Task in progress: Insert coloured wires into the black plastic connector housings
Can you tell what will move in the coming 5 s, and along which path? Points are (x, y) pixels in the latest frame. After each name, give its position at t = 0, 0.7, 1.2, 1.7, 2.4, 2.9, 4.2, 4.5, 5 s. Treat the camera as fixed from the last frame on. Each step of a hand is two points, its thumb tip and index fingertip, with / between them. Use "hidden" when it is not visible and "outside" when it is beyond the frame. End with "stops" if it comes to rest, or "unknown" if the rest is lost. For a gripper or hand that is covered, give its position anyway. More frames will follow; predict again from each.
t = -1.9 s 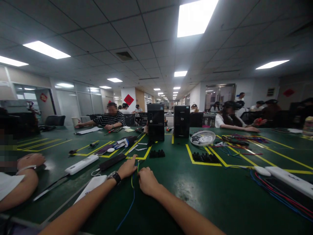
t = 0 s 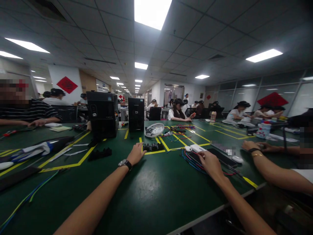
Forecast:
red wire: (215, 170) (151, 147) (139, 175) (138, 175) (133, 179) (135, 178) (132, 169) (129, 171) (136, 173)
black connector housing: (145, 148) (139, 149) (107, 159) (109, 160) (107, 157) (108, 159) (115, 157) (113, 158) (108, 164)
left hand: (148, 151)/(146, 146) (144, 154)/(140, 145) (120, 161)/(113, 150) (118, 157)/(117, 152) (119, 155)/(114, 149) (118, 154)/(113, 150) (114, 149)/(119, 147) (113, 150)/(118, 148) (107, 153)/(112, 151)
right hand: (200, 155)/(198, 154) (151, 143)/(150, 144) (126, 165)/(124, 163) (126, 166)/(122, 165) (119, 171)/(114, 174) (120, 169)/(116, 175) (126, 159)/(127, 170) stops

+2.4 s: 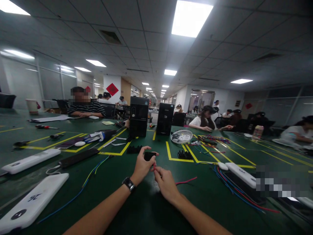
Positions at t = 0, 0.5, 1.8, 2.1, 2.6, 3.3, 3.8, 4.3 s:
red wire: (174, 183) (175, 182) (172, 174) (170, 174) (176, 178) (185, 175) stops
black connector housing: (149, 156) (149, 157) (153, 157) (152, 157) (146, 162) (156, 157) (152, 150) (150, 149)
left hand: (156, 156)/(152, 150) (155, 155)/(150, 150) (151, 149)/(154, 148) (150, 150)/(154, 149) (144, 151)/(147, 151) (156, 157)/(158, 152) (152, 153)/(153, 148) (148, 152)/(149, 147)
right hand: (156, 170)/(150, 172) (155, 169)/(152, 173) (161, 162)/(161, 171) (160, 163)/(159, 173) (161, 163)/(160, 173) (166, 164)/(164, 169) (164, 165)/(164, 170) (163, 167)/(163, 172)

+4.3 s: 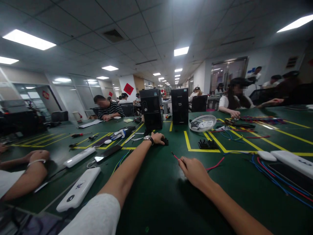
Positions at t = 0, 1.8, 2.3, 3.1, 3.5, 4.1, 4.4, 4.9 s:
red wire: (201, 170) (122, 183) (102, 180) (110, 177) stops
red wire with black band: (284, 181) (284, 181) (284, 181) (284, 181) outside (269, 152) (208, 160) (201, 179)
black connector housing: hidden hidden hidden (209, 145) (205, 145) (185, 159) (180, 167) (167, 152)
left hand: (164, 145)/(164, 140) (123, 178)/(135, 174) (114, 162)/(116, 157) (192, 152)/(191, 143) (208, 147)/(205, 142) (191, 165)/(185, 152) (185, 174)/(182, 158) (173, 158)/(167, 144)
right hand: (178, 160)/(180, 166) (133, 144)/(131, 146) (186, 166)/(182, 165) (263, 165)/(264, 161) (274, 153)/(279, 154) (237, 134)/(235, 131) (194, 144)/(193, 142) (183, 159)/(180, 158)

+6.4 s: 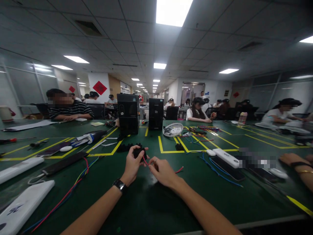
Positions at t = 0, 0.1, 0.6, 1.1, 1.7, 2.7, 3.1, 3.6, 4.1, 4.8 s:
red wire with black band: (162, 171) (156, 168) (160, 188) (160, 190) (159, 190) (159, 186) (161, 184) (163, 175) stops
black connector housing: (139, 153) (137, 154) (145, 160) (145, 161) (144, 159) (145, 160) (147, 159) (140, 158) (139, 159) (128, 150)
left hand: (143, 152)/(140, 148) (142, 151)/(139, 148) (147, 155)/(146, 152) (149, 156)/(148, 152) (147, 154)/(146, 150) (141, 152)/(146, 150) (143, 151)/(144, 148) (138, 151)/(142, 149) (139, 151)/(140, 148) (127, 144)/(129, 142)
right hand: (151, 165)/(150, 165) (160, 159)/(159, 159) (214, 163)/(212, 158) (216, 163)/(212, 158) (195, 150)/(192, 146) (148, 155)/(144, 153) (149, 153)/(146, 152) (145, 162)/(144, 168) (145, 165)/(145, 166) (146, 163)/(146, 166)

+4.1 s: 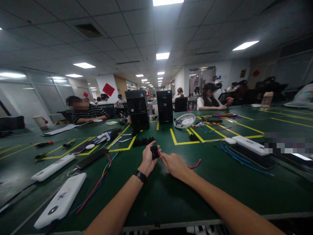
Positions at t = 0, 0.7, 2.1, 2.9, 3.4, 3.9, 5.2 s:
red wire with black band: (179, 165) (180, 165) (175, 144) (167, 141) (125, 172) (95, 183) hidden
black connector housing: (155, 151) (143, 143) (159, 139) stops
left hand: (154, 143)/(155, 141) (142, 138)/(143, 136) (182, 169)/(182, 159) (166, 147)/(165, 143) (129, 146)/(132, 149) (112, 154)/(109, 157) (196, 140)/(192, 135)
right hand: (161, 157)/(161, 158) (162, 154)/(163, 157) (159, 141)/(161, 139) (161, 125)/(160, 132) (160, 143)/(159, 146) (235, 152)/(233, 154) (236, 125)/(233, 128)

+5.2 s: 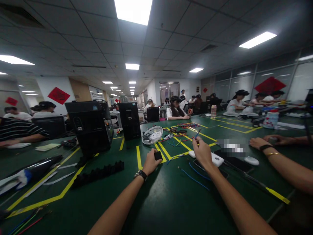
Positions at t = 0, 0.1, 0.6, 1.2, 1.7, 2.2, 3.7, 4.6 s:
blue wire: (205, 153) (206, 156) (182, 178) (142, 198) (141, 195) (138, 195) (137, 205) (136, 213)
black connector housing: (158, 155) (154, 156) (121, 180) (111, 185) (109, 188) (113, 191) (110, 190) (102, 193)
left hand: (161, 159)/(157, 153) (158, 161)/(154, 154) (125, 187)/(121, 172) (104, 190)/(102, 178) (99, 188)/(101, 180) (100, 188)/(106, 180) (102, 195)/(105, 182) (104, 193)/(103, 184)
right hand: (193, 140)/(192, 142) (196, 138)/(194, 140) (153, 158)/(150, 163) (122, 193)/(122, 187) (127, 189)/(127, 180) (124, 193)/(124, 187) (122, 195)/(121, 196) (112, 210)/(110, 207)

